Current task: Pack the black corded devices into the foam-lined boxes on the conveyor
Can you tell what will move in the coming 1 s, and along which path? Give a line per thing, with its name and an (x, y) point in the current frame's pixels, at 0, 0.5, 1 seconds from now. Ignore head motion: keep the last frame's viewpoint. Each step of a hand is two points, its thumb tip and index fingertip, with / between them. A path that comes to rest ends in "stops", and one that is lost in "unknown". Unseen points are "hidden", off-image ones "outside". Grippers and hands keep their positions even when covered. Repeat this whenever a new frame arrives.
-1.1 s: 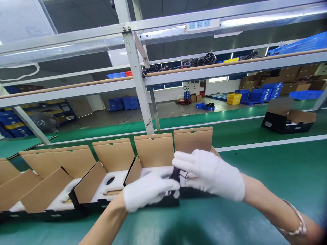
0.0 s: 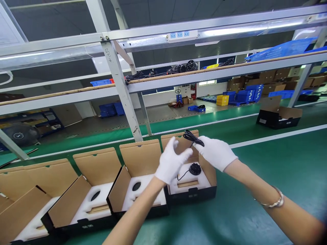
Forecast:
black round corded device: (194, 165) (184, 158) (191, 167)
left hand: (191, 151)/(180, 139) (185, 147)/(188, 149) (189, 157)/(185, 159)
right hand: (196, 143)/(198, 145) (180, 157)/(179, 160) (185, 159)/(183, 150)

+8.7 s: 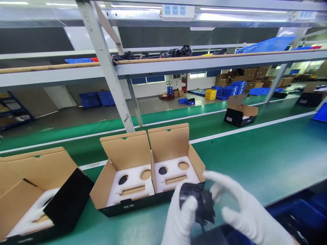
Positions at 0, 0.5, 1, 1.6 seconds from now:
black round corded device: (197, 203) (183, 142) (178, 167) (179, 155)
right hand: (216, 206)/(207, 177) (183, 148)/(182, 136) (177, 161)/(180, 159) (177, 157)/(174, 140)

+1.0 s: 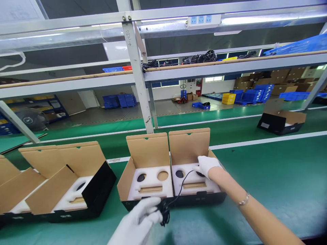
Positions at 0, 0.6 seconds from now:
black round corded device: (199, 172) (203, 159)
left hand: (159, 205)/(162, 198) (208, 174)/(203, 169)
right hand: (197, 166)/(199, 164) (200, 161)/(197, 143)

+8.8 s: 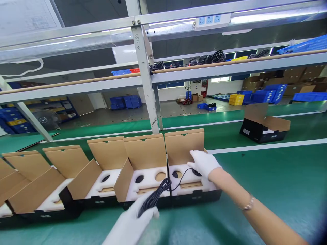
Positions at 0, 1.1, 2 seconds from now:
black round corded device: (195, 171) (201, 166) (184, 171)
left hand: (154, 208)/(159, 203) (189, 147)/(174, 139) (181, 175)/(180, 168)
right hand: (190, 163)/(191, 156) (196, 153)/(195, 154) (187, 168)/(187, 168)

